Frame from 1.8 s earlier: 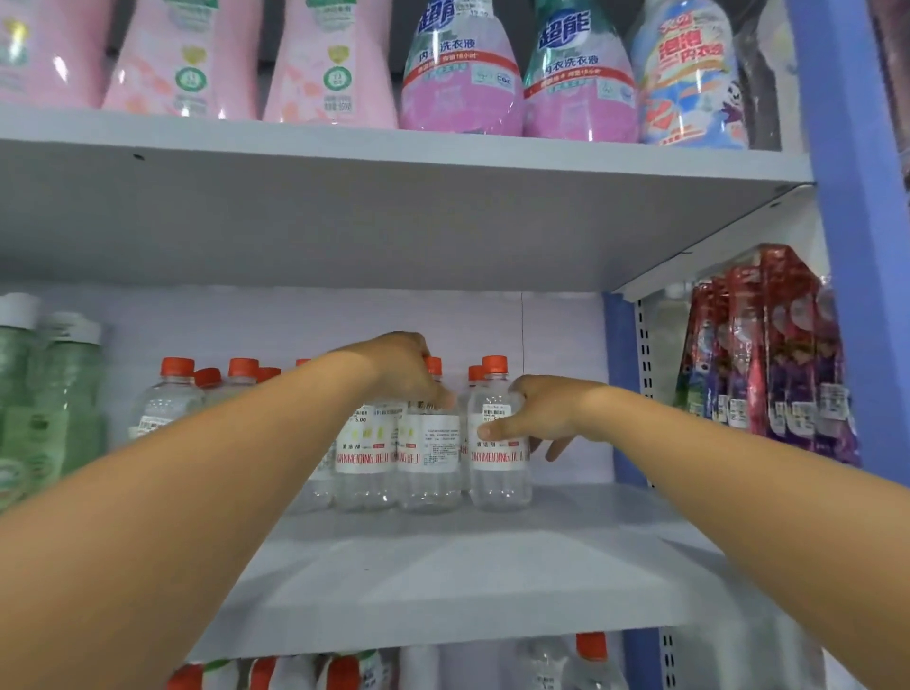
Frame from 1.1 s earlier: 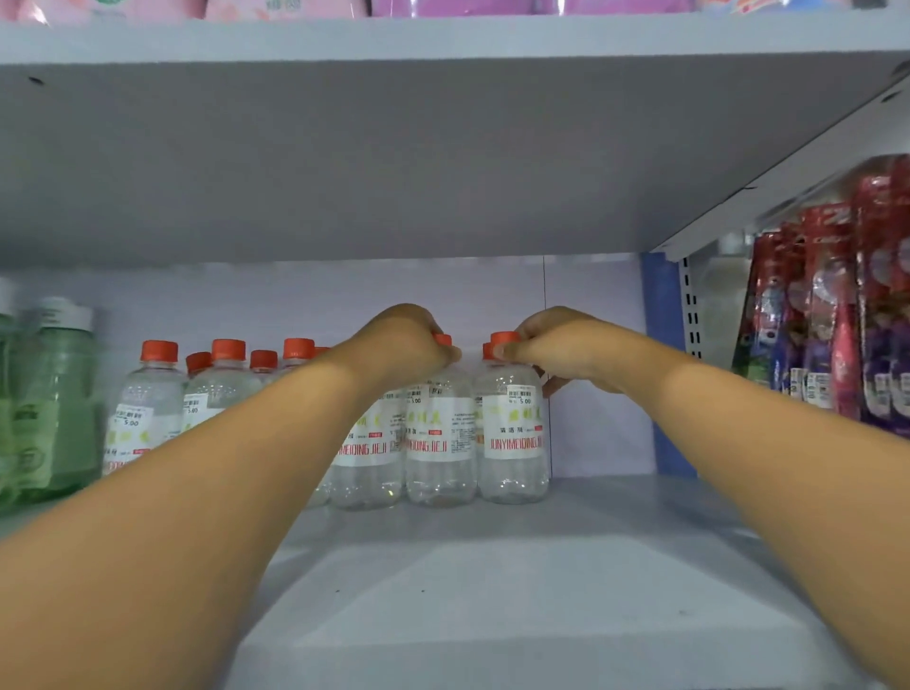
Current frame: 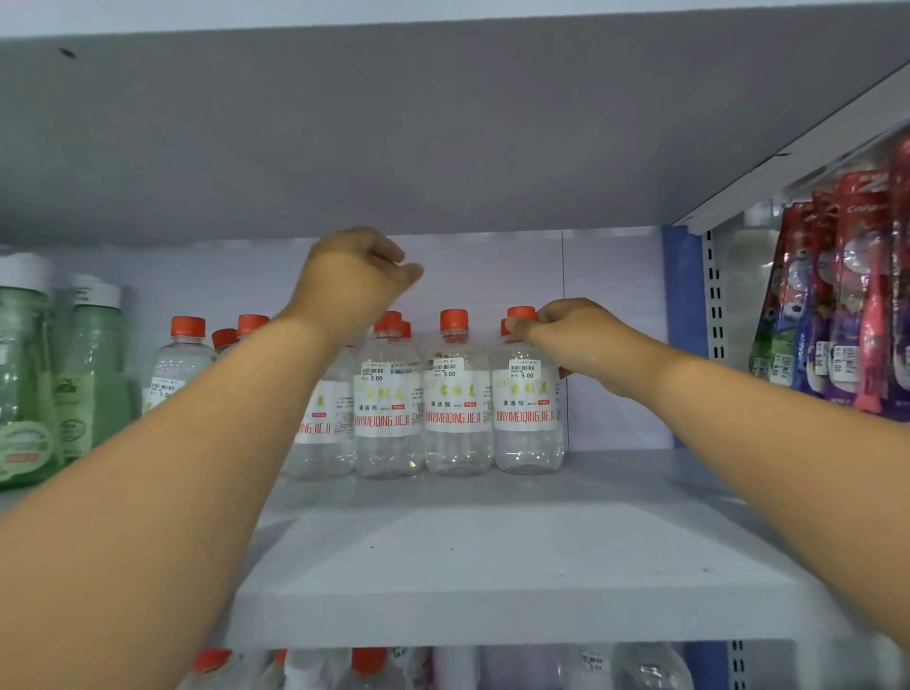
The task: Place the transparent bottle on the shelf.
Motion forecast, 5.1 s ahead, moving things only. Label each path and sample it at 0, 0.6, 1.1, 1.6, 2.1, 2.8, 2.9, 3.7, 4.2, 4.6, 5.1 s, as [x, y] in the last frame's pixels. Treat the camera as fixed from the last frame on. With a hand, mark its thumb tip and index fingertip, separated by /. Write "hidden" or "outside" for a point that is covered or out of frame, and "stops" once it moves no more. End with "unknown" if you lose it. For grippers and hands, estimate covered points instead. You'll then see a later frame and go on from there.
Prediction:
clear bottle with red cap: hidden hidden hidden outside outside outside outside [439, 404] [451, 398] stops
clear bottle with red cap: hidden hidden outside outside outside outside outside [584, 405] [532, 396] stops
left hand: [422, 264]/[403, 259] [407, 332]/[387, 314] outside outside outside/[174, 686] outside outside [457, 394]/[411, 333] [438, 394]/[422, 367] [465, 433]/[422, 383] [457, 429]/[430, 398]
right hand: [507, 317]/[521, 337] [505, 324]/[520, 341] outside/[559, 660] outside outside outside outside [547, 428]/[571, 409] [525, 433]/[538, 395] [532, 442]/[546, 401] [524, 441]/[549, 401]

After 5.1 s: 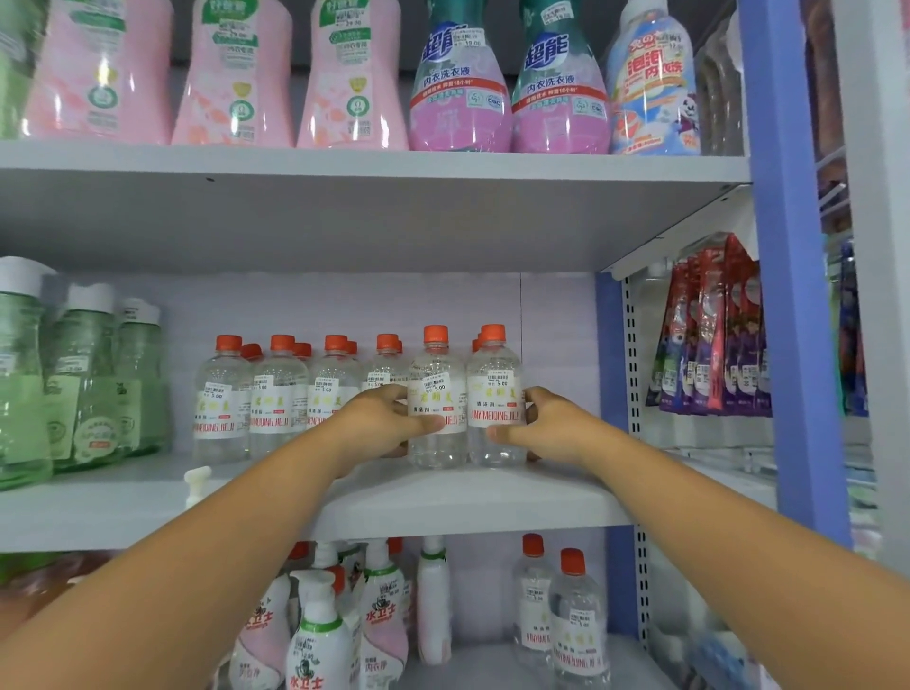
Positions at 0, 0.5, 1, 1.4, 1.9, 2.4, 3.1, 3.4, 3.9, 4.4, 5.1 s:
white and pink pump bottle: [318, 643] [318, 643] [318, 643] [325, 661] [434, 629] stops
clear bottle with red cap: hidden hidden hidden hidden [325, 632] [335, 661] [237, 584] [253, 360] [289, 403] [317, 402] [317, 402]
clear bottle with red cap: [577, 620] [577, 620] [577, 620] [577, 620] [578, 615] [539, 646] [425, 580] [369, 400] [341, 402] [361, 400] [377, 402]
left hand: [443, 420]/[422, 399] [444, 418]/[414, 395] [365, 529]/[358, 497] outside/[311, 669] [392, 656]/[370, 645] [362, 679]/[325, 649] [268, 646]/[262, 535] [278, 362]/[255, 353] [301, 406]/[296, 404] [317, 409]/[304, 405] [320, 420]/[314, 400]
right hand: [488, 429]/[507, 402] [490, 432]/[505, 405] [597, 541]/[596, 503] [569, 652]/[593, 628] [547, 652]/[577, 632] outside/[539, 650] outside/[426, 535] [318, 433]/[374, 393] [310, 438]/[379, 335] [331, 407]/[399, 354] [367, 337]/[390, 335]

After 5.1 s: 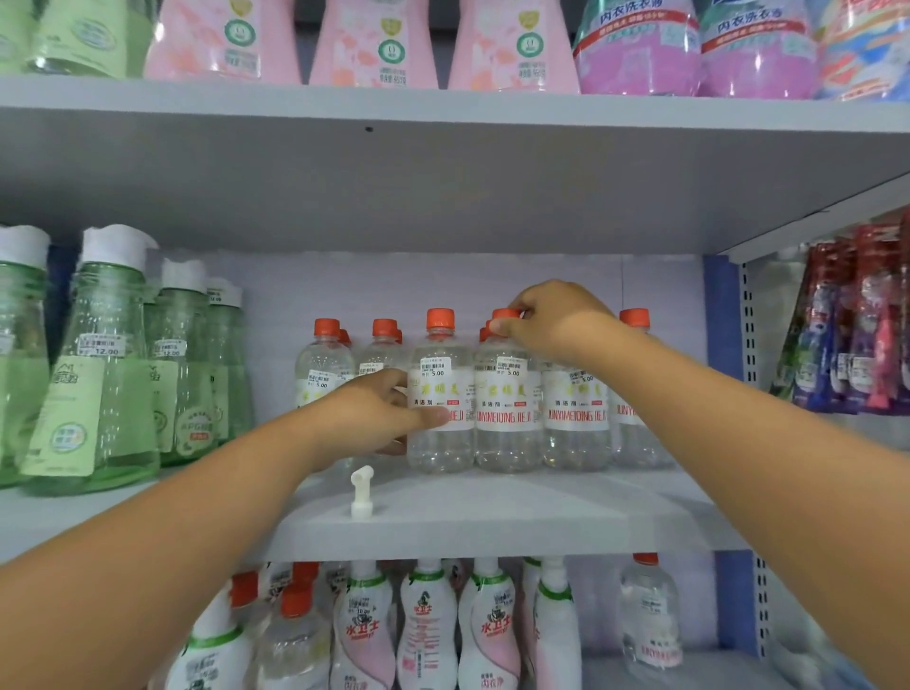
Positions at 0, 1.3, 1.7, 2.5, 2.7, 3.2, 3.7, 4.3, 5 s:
white and pink pump bottle: [210, 654] outside [311, 673] [332, 657] stops
clear bottle with red cap: [294, 643] [302, 663] [387, 683] outside outside outside [387, 321] [360, 391] [371, 395]
clear bottle with red cap: hidden hidden [227, 637] [236, 646] outside outside [206, 344] [287, 392] [306, 392]
left hand: [448, 413]/[430, 391] outside/[195, 673] outside [279, 670]/[224, 603] outside/[229, 629] outside [247, 331]/[207, 281] [308, 393]/[281, 345] [308, 427]/[294, 374]
right hand: [490, 321]/[506, 319] outside/[293, 643] outside/[374, 666] outside/[335, 687] outside/[347, 682] outside [332, 285]/[378, 266] [315, 374]/[365, 318] [337, 325]/[378, 319]

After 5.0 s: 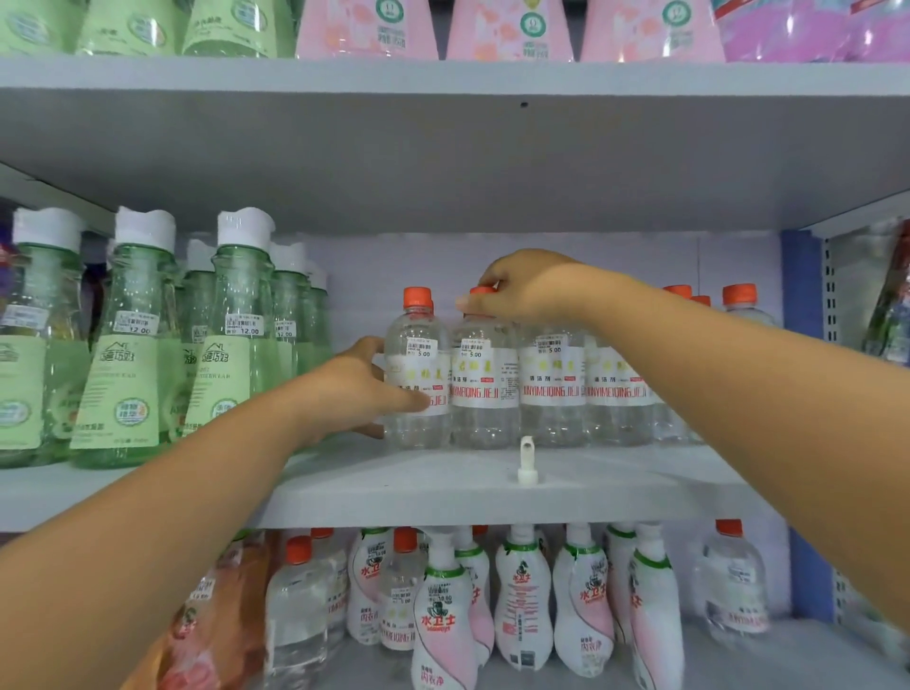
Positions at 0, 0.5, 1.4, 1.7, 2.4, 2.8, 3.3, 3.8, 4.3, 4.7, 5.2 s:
clear bottle with red cap: [621, 378] [621, 378] [621, 378] [621, 378] [617, 367] [617, 366] [616, 352] stops
clear bottle with red cap: [297, 613] [297, 613] [297, 613] [297, 613] [297, 613] [297, 613] [297, 613] [298, 602] [360, 660] outside [776, 355]
clear bottle with red cap: [735, 583] [735, 583] [735, 583] [735, 583] [735, 583] [735, 583] [735, 583] [729, 574] [720, 636] outside [892, 365]
left hand: [427, 402]/[401, 353] [435, 392]/[403, 365] [425, 391]/[399, 350] [425, 390]/[397, 351] [429, 388]/[398, 355] [433, 392]/[399, 354] [371, 672]/[361, 638] [342, 621]/[282, 603] outside/[344, 668] outside [865, 373]/[730, 365]
right hand: [455, 303]/[482, 298] [464, 315]/[480, 310] [523, 302]/[536, 310] [524, 301]/[539, 305] [597, 298]/[583, 291] [598, 302]/[585, 284] [804, 610]/[792, 578] [701, 594]/[722, 578] [694, 660]/[715, 643] outside [859, 372]/[877, 375]

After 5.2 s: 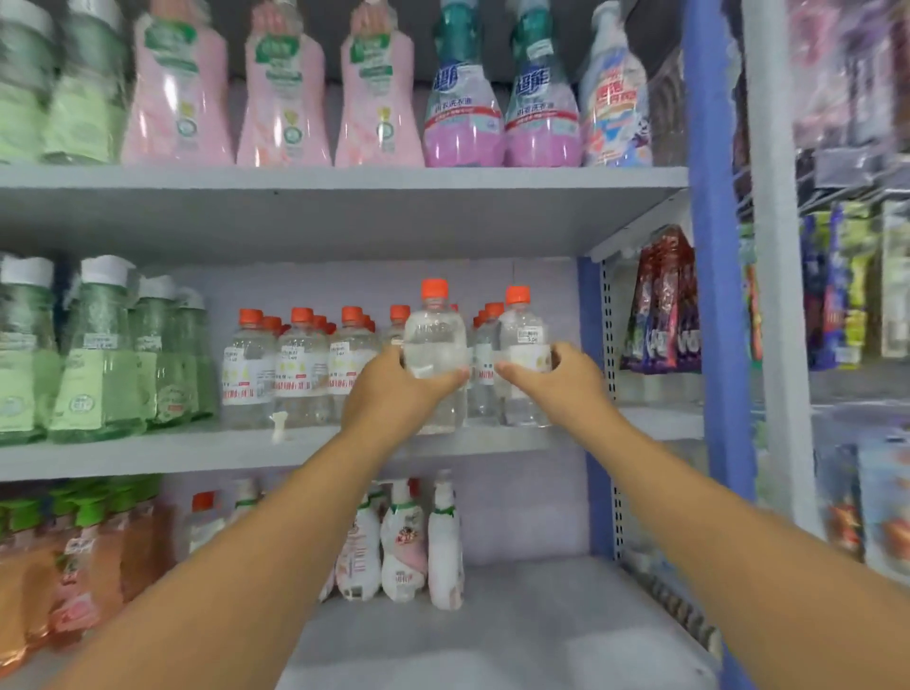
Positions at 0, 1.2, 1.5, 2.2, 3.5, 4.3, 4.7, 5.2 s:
clear bottle with red cap: [435, 353] [452, 359] stops
left hand: [472, 363]/[431, 360] [479, 392]/[432, 366] [476, 395]/[433, 365] [478, 395]/[435, 372] [475, 397]/[440, 373] [395, 437]/[373, 404] [227, 568]/[206, 561] [280, 557]/[260, 511]
right hand: [493, 362]/[525, 364] [488, 388]/[508, 367] [492, 395]/[510, 373] [493, 395]/[512, 371] [495, 394]/[508, 375] [516, 419]/[531, 386] [417, 557]/[425, 541] [319, 512]/[321, 500]

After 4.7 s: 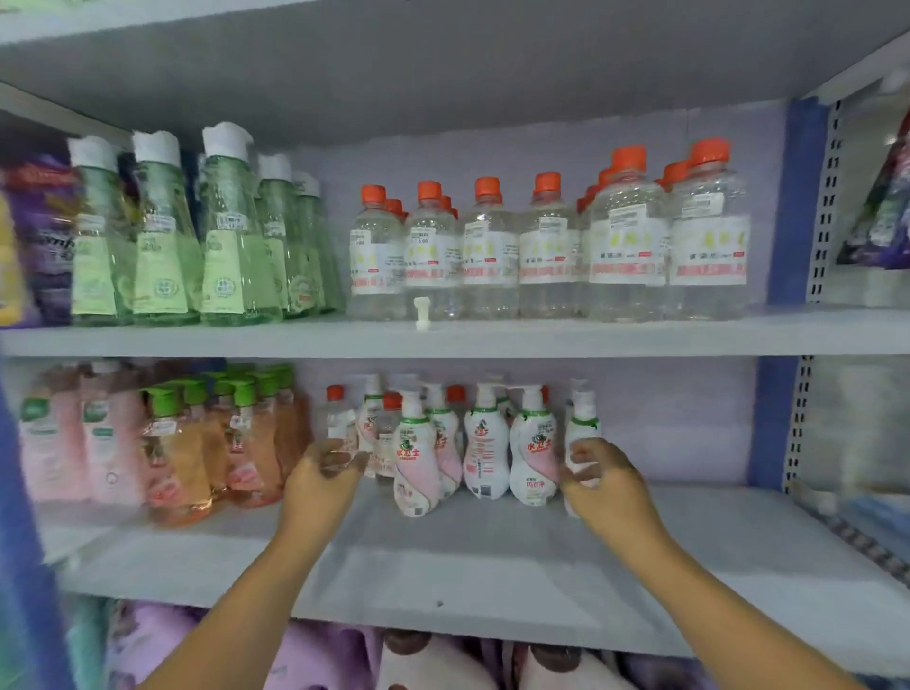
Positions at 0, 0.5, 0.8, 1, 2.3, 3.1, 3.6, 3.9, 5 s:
white and pink pump bottle: [415, 458] [415, 458] [414, 453] [393, 455] [353, 445] stops
clear bottle with red cap: [387, 438] [392, 436] [354, 455] [325, 468] [344, 478] [361, 492] [357, 438] [419, 174] [481, 253]
clear bottle with red cap: [456, 401] [456, 401] [456, 401] [456, 401] [447, 441] [448, 495] [491, 459] [555, 187] [549, 249]
left hand: [367, 457]/[347, 449] [410, 452]/[386, 407] [371, 472]/[361, 417] [343, 489]/[331, 429] [348, 502]/[350, 455] [369, 518]/[364, 463] [371, 492]/[364, 393] [458, 180]/[426, 151] [492, 270]/[465, 247]
right hand: [559, 470]/[568, 453] [448, 413]/[450, 402] [401, 449]/[416, 434] [372, 463]/[386, 444] [440, 395]/[439, 402] [424, 464]/[444, 433] [456, 461]/[472, 384] [496, 144]/[530, 120] [525, 227]/[545, 164]

